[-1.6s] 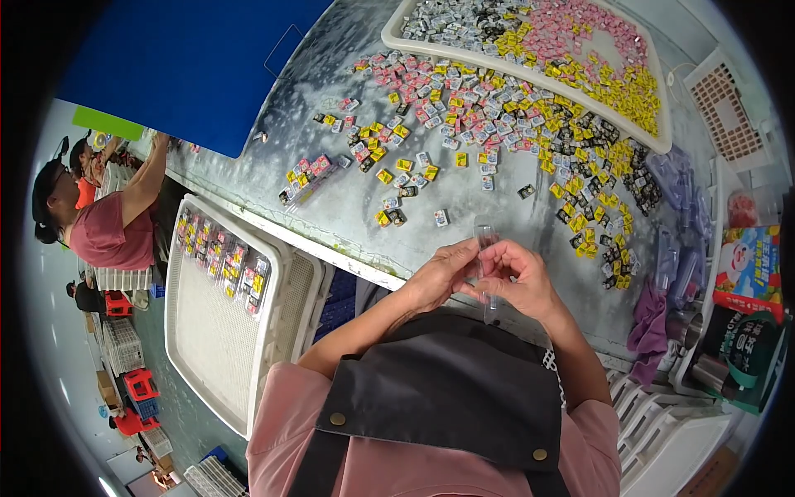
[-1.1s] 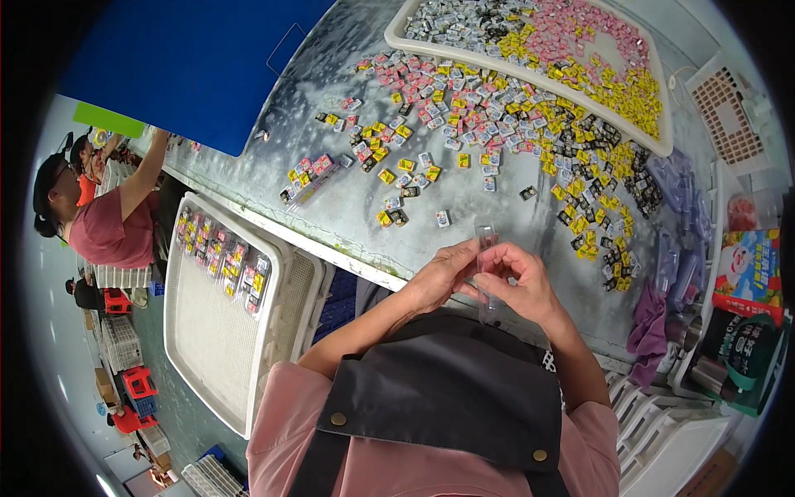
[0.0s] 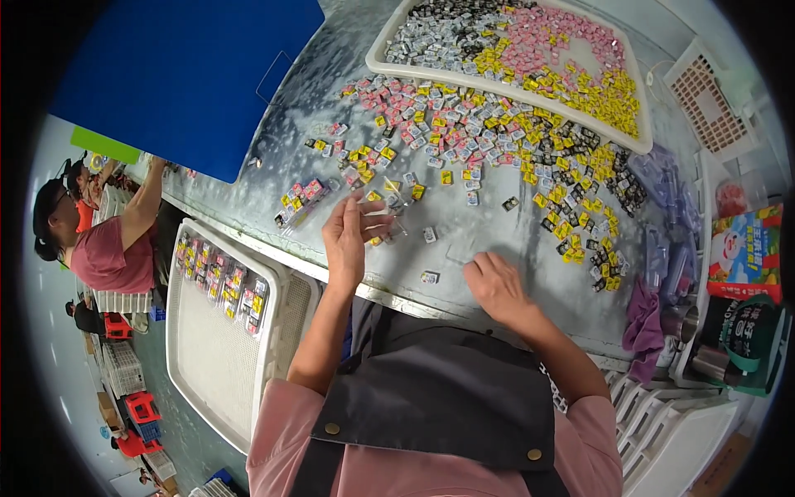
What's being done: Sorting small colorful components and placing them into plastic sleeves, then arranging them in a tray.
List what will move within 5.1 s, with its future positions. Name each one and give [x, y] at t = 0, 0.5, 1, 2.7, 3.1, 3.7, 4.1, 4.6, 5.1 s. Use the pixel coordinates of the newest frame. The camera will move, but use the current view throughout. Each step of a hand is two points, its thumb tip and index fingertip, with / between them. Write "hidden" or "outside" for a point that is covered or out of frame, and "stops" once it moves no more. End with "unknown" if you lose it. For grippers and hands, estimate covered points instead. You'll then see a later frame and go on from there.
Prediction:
clear plastic sleeve: [380, 214] [471, 243] hidden [477, 275] stops
left hand: [353, 200]/[366, 192] [468, 271]/[481, 247] [466, 283]/[482, 266] [446, 243]/[441, 207] [447, 218]/[442, 185] [459, 214]/[460, 191] [457, 215]/[459, 201] [471, 219]/[467, 215] [454, 200]/[455, 189]
right hand: [472, 276]/[473, 272] [620, 245]/[613, 243] [584, 246]/[601, 217] [503, 273]/[503, 249] [490, 256]/[492, 236] [487, 218]/[488, 197] [483, 218]/[490, 205] [493, 232]/[498, 218] [488, 217]/[490, 200]

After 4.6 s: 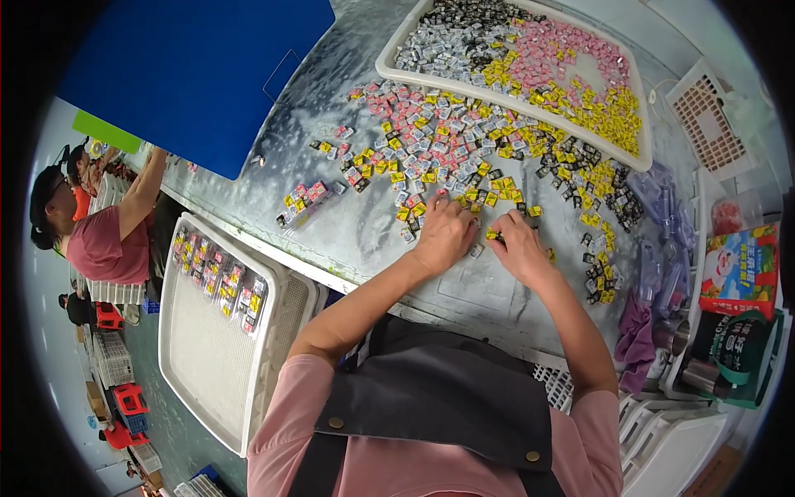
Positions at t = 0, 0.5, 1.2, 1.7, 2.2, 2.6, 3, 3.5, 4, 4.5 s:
left hand: [474, 230]/[470, 225] [458, 209]/[460, 199] [445, 204]/[449, 195] [477, 232]/[481, 220] [460, 219]/[467, 204] [469, 203]/[478, 187] [462, 222]/[465, 211] [471, 238]/[474, 220] [473, 209]/[475, 195] [465, 199]/[461, 192]
right hand: [495, 243]/[500, 230] [491, 228]/[493, 211] [493, 235]/[492, 220] [496, 238]/[497, 221] [484, 208]/[483, 194] [505, 197]/[504, 189] [505, 248]/[506, 225] [498, 242]/[498, 224] [503, 202]/[506, 193] [524, 237]/[525, 225]

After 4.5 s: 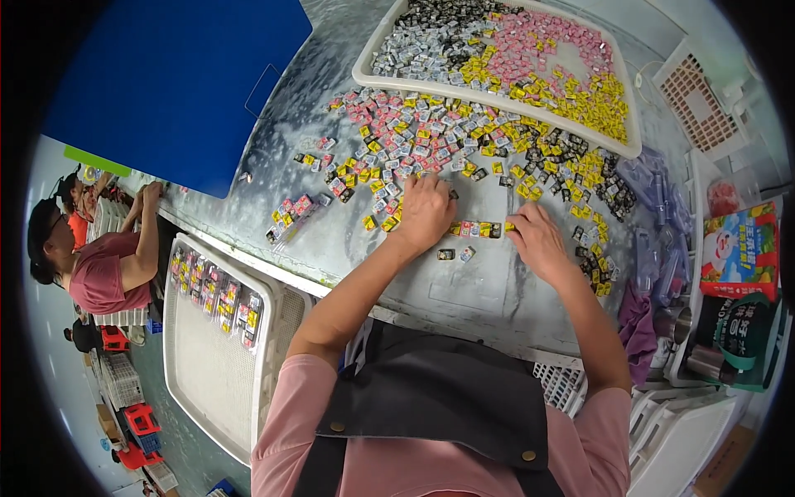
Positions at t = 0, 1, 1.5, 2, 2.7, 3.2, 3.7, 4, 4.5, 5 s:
row of small colorful erasers: [475, 229] [474, 229] [475, 229] [474, 232] [463, 297] stops
small black eraser: [446, 253] [446, 253] [446, 253] [446, 253] [446, 253] [446, 253] [446, 253] [447, 253] [454, 249] [461, 244]
small yellow eraser: hidden [543, 216] [543, 216] [543, 216] [543, 216] [543, 216] [543, 216] [523, 228] [492, 246] [481, 244]
left hand: [449, 200]/[444, 194] [447, 238]/[455, 221] [449, 235]/[460, 221] [452, 238]/[464, 224] [435, 304]/[453, 288] [432, 306]/[442, 287] [434, 308]/[439, 286] [441, 261]/[447, 245] [470, 255]/[472, 236] [456, 256]/[465, 238]
right hand: [512, 234]/[512, 222] [496, 242]/[491, 223] [489, 240]/[487, 222] [491, 241]/[491, 227] [480, 311]/[479, 294] [489, 321]/[488, 307] [485, 327]/[483, 296] [537, 253]/[537, 235] [495, 251]/[498, 239] [481, 254]/[485, 238]

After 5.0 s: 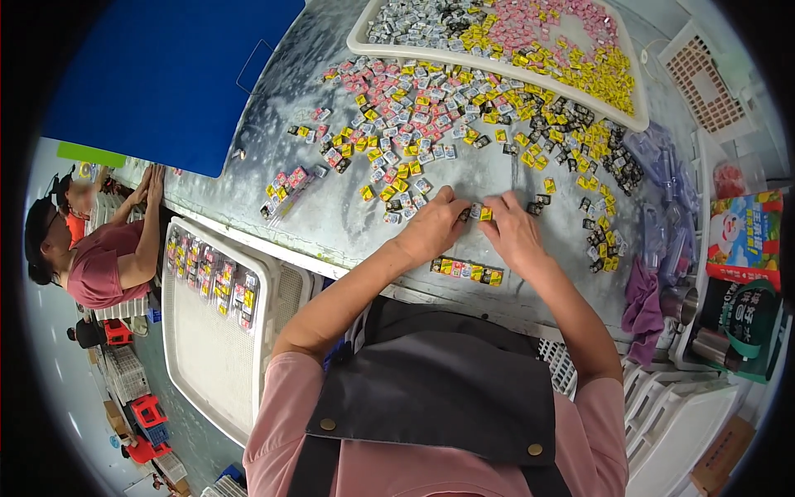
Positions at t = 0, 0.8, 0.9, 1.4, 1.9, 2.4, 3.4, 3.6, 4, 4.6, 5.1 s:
clear plastic sleeve: [467, 266] [467, 266] [467, 266] [467, 266] [474, 273] [468, 270] [290, 185] [289, 191] [280, 190] stops
row of small colorful erasers: [467, 271] [467, 271] [467, 271] [467, 271] [472, 276] [466, 274] [289, 188] [290, 191] [281, 191] stops
small black eraser: [465, 214] [463, 249] [464, 252] [462, 253] [461, 254] [459, 255] [275, 183] [274, 188] [265, 190] stops
small white eraser: [475, 212] [471, 249] [470, 252] [469, 260] [469, 259] [469, 257] [283, 177] [280, 182] [272, 183] stops
small yellow eraser: [486, 214] [477, 250] [476, 253] [476, 260] [480, 258] [481, 259] [290, 170] [287, 175] [279, 176] stops
left hand: [460, 226]/[469, 207] [461, 260]/[468, 241] [460, 262]/[468, 245] [456, 273]/[470, 254] [459, 285]/[471, 265] [427, 260]/[421, 246] [268, 202]/[270, 204] [264, 208]/[267, 210] [321, 240]/[319, 238] [328, 224]/[326, 222] [331, 219]/[328, 217]
right hand: [486, 225]/[490, 208] [474, 258]/[480, 245] [474, 263]/[479, 251] [480, 273]/[478, 257] [503, 271]/[507, 257] [508, 278]/[509, 282] [319, 158]/[326, 163] [314, 165]/[323, 168] [454, 210]/[450, 202] [562, 233]/[565, 223] [564, 229]/[566, 219]

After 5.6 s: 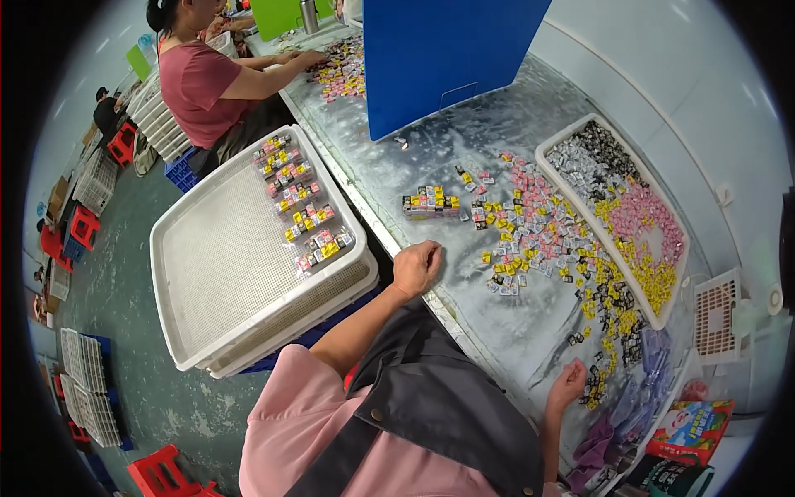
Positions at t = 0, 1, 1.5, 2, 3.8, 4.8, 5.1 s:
left hand: [440, 251]/[437, 248] [442, 248]/[439, 246] [453, 253]/[450, 251] [475, 271]/[470, 267] [458, 271]/[459, 266] stops
right hand: [572, 364]/[575, 361] [575, 360]/[578, 357] [586, 353]/[588, 351] [594, 350]/[597, 350] [570, 371]/[575, 367] [562, 374]/[566, 370] [563, 373]/[568, 368]

